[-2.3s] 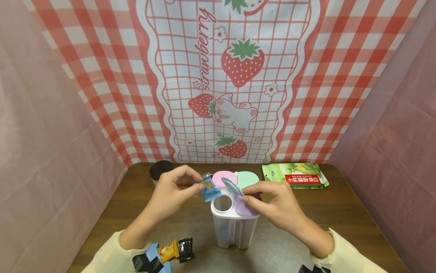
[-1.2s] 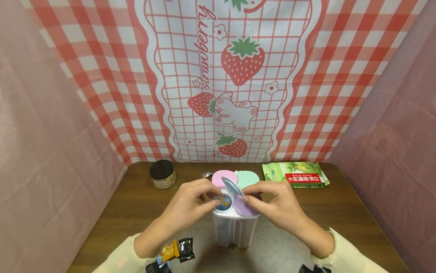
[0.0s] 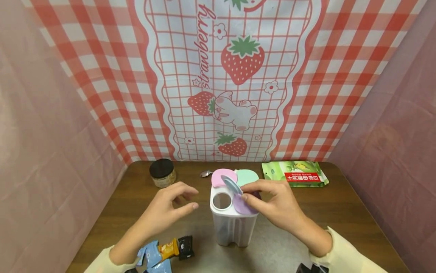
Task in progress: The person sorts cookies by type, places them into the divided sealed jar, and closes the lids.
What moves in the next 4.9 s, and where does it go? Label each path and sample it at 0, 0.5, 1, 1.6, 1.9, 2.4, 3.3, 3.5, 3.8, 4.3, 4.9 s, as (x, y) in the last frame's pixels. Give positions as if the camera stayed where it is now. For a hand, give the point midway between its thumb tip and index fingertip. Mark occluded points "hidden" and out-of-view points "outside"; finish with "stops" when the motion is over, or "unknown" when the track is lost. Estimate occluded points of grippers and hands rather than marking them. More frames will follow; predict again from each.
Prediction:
blue wrapped cookie: (140, 256) (140, 256) (140, 256) (134, 255) (134, 255) (133, 249) (140, 215) (150, 201) (170, 191) (198, 184) (211, 188)
left hand: (199, 200) (161, 212) (142, 230) (141, 248) (140, 251) (139, 249) (142, 211) (149, 196) (166, 187) (191, 182) (204, 184)

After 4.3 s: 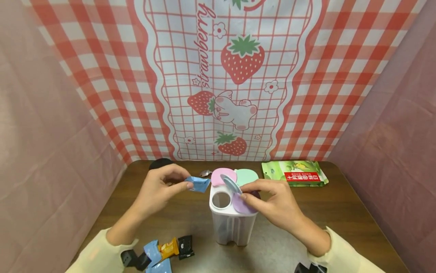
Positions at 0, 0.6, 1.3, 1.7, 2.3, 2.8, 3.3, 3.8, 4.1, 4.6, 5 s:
blue wrapped cookie: (198, 184) (211, 188) (221, 197) (221, 200) (222, 202) hidden hidden hidden hidden hidden hidden
left hand: (190, 181) (204, 183) (219, 192) (221, 199) (220, 205) (216, 201) (193, 210) (188, 228) (187, 232) (188, 237) (187, 237)

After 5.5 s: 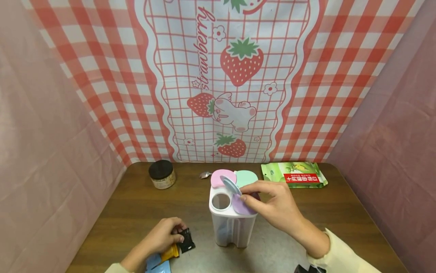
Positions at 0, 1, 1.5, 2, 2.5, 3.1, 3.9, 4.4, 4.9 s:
black wrapped cookie: (186, 240) (186, 204) (203, 189) (218, 190) (222, 198) (224, 202) hidden hidden hidden
left hand: (185, 235) (182, 199) (196, 185) (212, 187) (219, 196) (220, 205) (210, 203) (173, 214) (155, 232)

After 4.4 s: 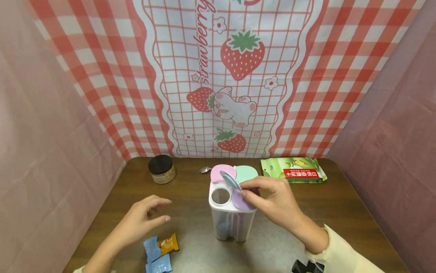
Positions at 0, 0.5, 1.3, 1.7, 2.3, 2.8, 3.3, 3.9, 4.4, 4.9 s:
blue wrapped cookie: (152, 249) (152, 249) (151, 249) (153, 247) (152, 237) (156, 219) (179, 188) (207, 181) (219, 191) (222, 194)
left hand: (172, 210) (155, 228) (155, 241) (154, 240) (152, 231) (152, 213) (172, 182) (201, 178) (217, 187) (221, 191)

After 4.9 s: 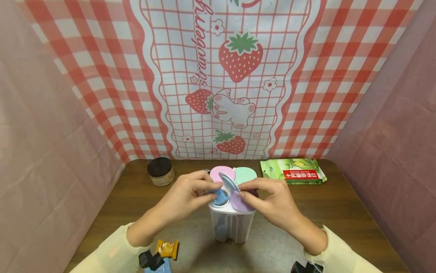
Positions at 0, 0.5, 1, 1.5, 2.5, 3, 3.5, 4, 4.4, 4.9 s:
orange wrapped cookie: (168, 249) (168, 249) (168, 249) (168, 249) (168, 249) (167, 248) (167, 248) (166, 238) (170, 224) (184, 199)
left hand: (220, 193) (219, 202) (217, 204) (193, 205) (168, 232) (171, 239) (168, 242) (167, 232) (168, 217) (179, 193)

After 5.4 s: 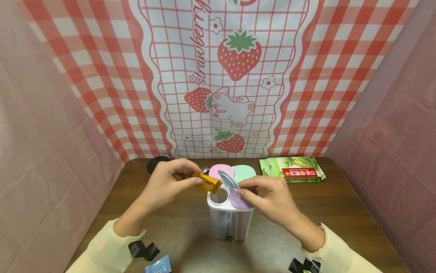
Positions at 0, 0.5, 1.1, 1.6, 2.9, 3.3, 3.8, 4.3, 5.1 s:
orange wrapped cookie: (207, 182) (219, 193) (222, 195) (221, 197) hidden hidden hidden hidden hidden
blue wrapped cookie: (159, 265) (159, 265) (159, 265) (159, 265) (159, 265) (159, 265) (159, 265) (165, 261) (162, 251)
left hand: (201, 177) (218, 185) (224, 196) (222, 201) (183, 229) (172, 248) (171, 258) (171, 259) (167, 241)

